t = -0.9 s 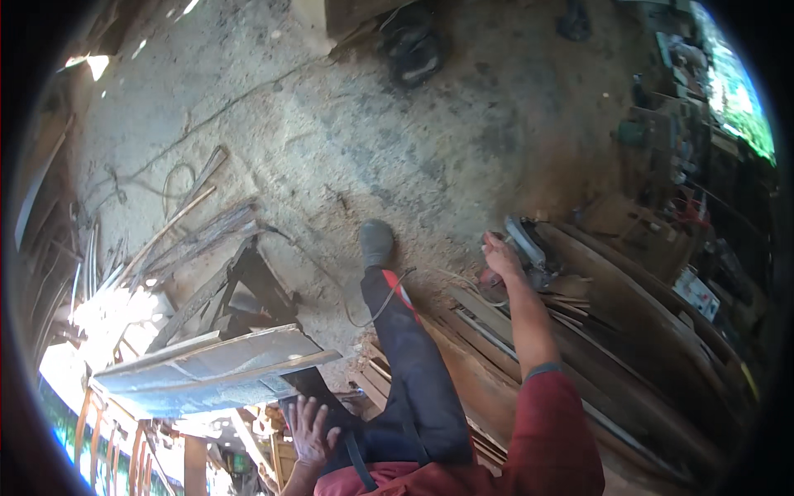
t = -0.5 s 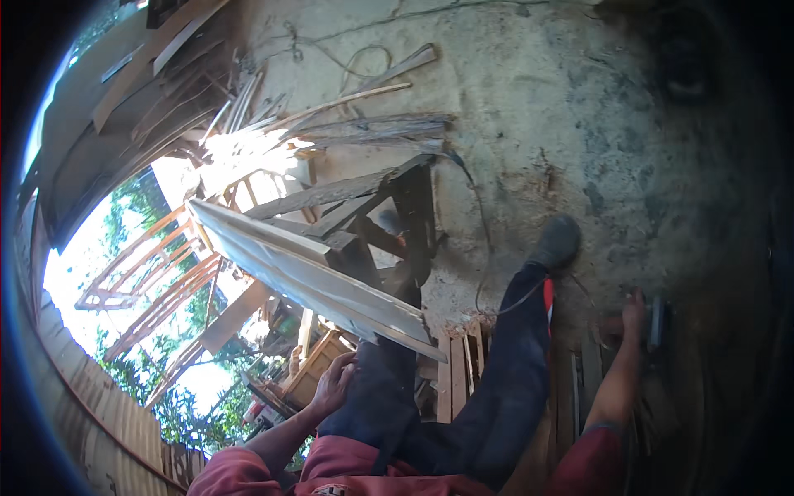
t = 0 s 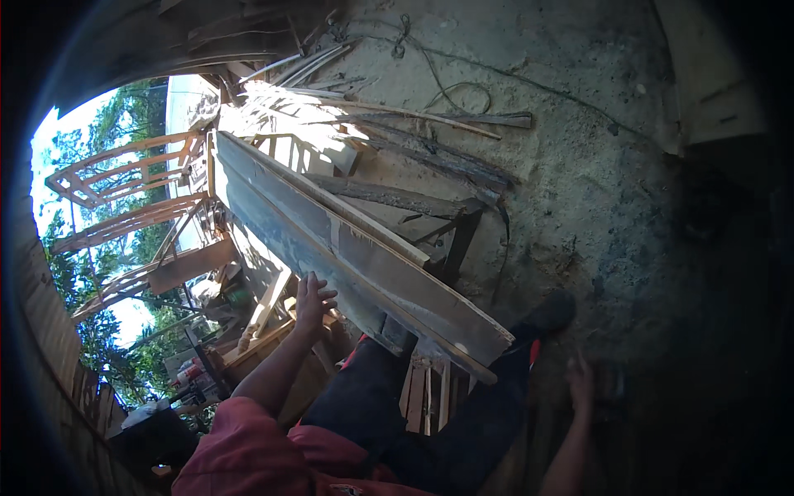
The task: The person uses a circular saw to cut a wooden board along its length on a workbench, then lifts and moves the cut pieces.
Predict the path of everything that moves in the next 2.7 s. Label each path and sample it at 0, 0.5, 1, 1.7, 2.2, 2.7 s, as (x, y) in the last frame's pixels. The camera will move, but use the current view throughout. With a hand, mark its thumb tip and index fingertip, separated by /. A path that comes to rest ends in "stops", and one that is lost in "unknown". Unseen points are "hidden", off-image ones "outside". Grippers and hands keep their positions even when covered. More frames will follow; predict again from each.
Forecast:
long cut wooden board with brown face and worn painted edge: (354, 264) (330, 208) (172, 24) hidden hidden hidden
left hand: (315, 273)/(319, 275) (306, 225)/(326, 222) (212, 70)/(261, 49) (391, 317)/(384, 305) (380, 263)/(372, 248) (351, 223)/(334, 220)
right hand: (574, 368)/(579, 357) (495, 402)/(516, 379) unknown

